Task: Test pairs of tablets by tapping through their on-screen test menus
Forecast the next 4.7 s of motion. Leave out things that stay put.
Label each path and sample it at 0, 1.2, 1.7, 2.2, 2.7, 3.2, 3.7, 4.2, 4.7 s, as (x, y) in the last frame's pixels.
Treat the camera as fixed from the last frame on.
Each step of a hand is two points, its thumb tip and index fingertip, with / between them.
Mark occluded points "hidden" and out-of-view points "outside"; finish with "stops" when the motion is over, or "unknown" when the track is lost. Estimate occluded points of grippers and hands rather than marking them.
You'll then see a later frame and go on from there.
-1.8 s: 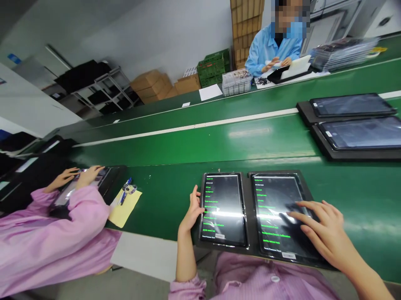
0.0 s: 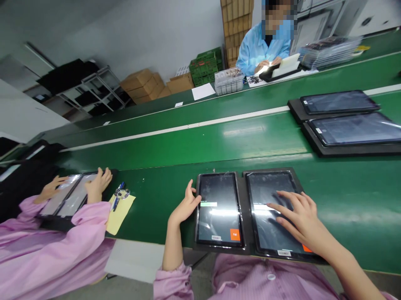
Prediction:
black foam tray with two tablets: (246, 211) (246, 211) (246, 211) (246, 211) (246, 211) (244, 208) (247, 209) (247, 209) (241, 198)
left hand: (200, 195)/(192, 180) (226, 184)/(231, 172) (224, 176)/(231, 170) (237, 167)/(232, 172) (240, 168)/(228, 173) (239, 183)/(246, 172) (229, 172)/(226, 166) (216, 180)/(216, 170) (207, 230)/(191, 209)
right hand: (277, 217)/(266, 208) (273, 175)/(273, 158) (274, 171)/(274, 157) (274, 163)/(274, 156) (277, 163)/(277, 166) (282, 156)/(274, 169) (275, 170)/(277, 156) (293, 167)/(301, 151) (305, 213)/(296, 200)

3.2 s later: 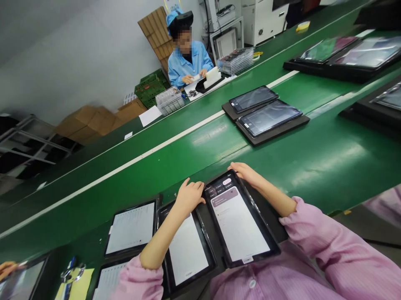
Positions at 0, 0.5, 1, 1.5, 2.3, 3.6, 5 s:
black foam tray with two tablets: (208, 229) (208, 231) (208, 231) (205, 218) (197, 189) (196, 201) (196, 201)
left hand: (204, 201)/(207, 186) (190, 194)/(188, 188) (178, 210)/(178, 198) (182, 272)/(163, 255) (176, 184)/(176, 174) (195, 177)/(186, 169) (192, 174)/(186, 168)
right hand: (226, 163)/(227, 175) (224, 178)/(224, 163) (234, 172)/(237, 154) (260, 207)/(252, 196) (235, 165)/(230, 171) (235, 162)/(238, 163) (237, 163)/(235, 159)

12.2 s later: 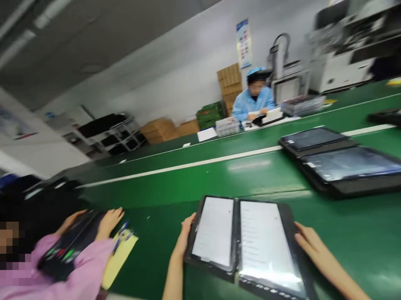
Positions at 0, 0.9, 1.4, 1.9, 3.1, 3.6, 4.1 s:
black foam tray with two tablets: (237, 240) (248, 244) (249, 241) stops
right hand: (294, 236)/(291, 226) (300, 247)/(294, 246) (278, 260)/(267, 249) (281, 250)/(279, 242) (273, 197)/(271, 195) (271, 204)/(269, 192) (273, 202)/(270, 193)

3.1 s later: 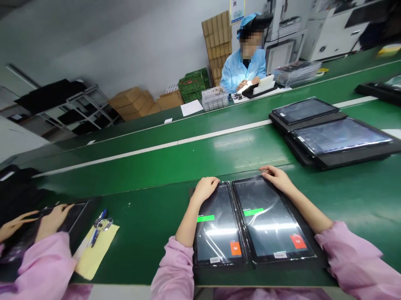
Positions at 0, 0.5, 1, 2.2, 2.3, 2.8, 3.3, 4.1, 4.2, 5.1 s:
left hand: (216, 181)/(220, 183) (224, 190)/(222, 179) (220, 182)/(219, 174) (226, 179)/(227, 183) (227, 180)/(230, 182) (225, 184)/(233, 182) (217, 185)/(227, 179) (226, 197)/(230, 191) (230, 202)/(231, 193) (232, 236)/(222, 213)
right hand: (261, 174)/(259, 172) (260, 181)/(258, 169) (262, 179)/(259, 170) (266, 172)/(267, 176) (267, 174)/(268, 179) (280, 162)/(263, 173) (260, 178)/(269, 165) (280, 189)/(277, 185) (282, 194)/(278, 189) (304, 209)/(289, 200)

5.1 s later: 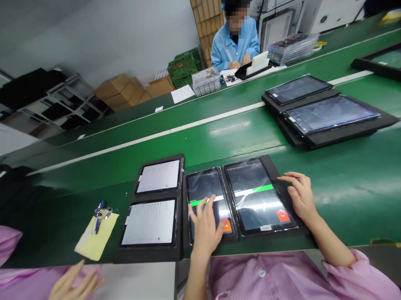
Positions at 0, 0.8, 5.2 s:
left hand: (223, 216)/(214, 197) (224, 181)/(215, 169) (194, 214)/(185, 199)
right hand: (288, 187)/(276, 181) (272, 177)/(270, 173) (279, 288)/(265, 282)

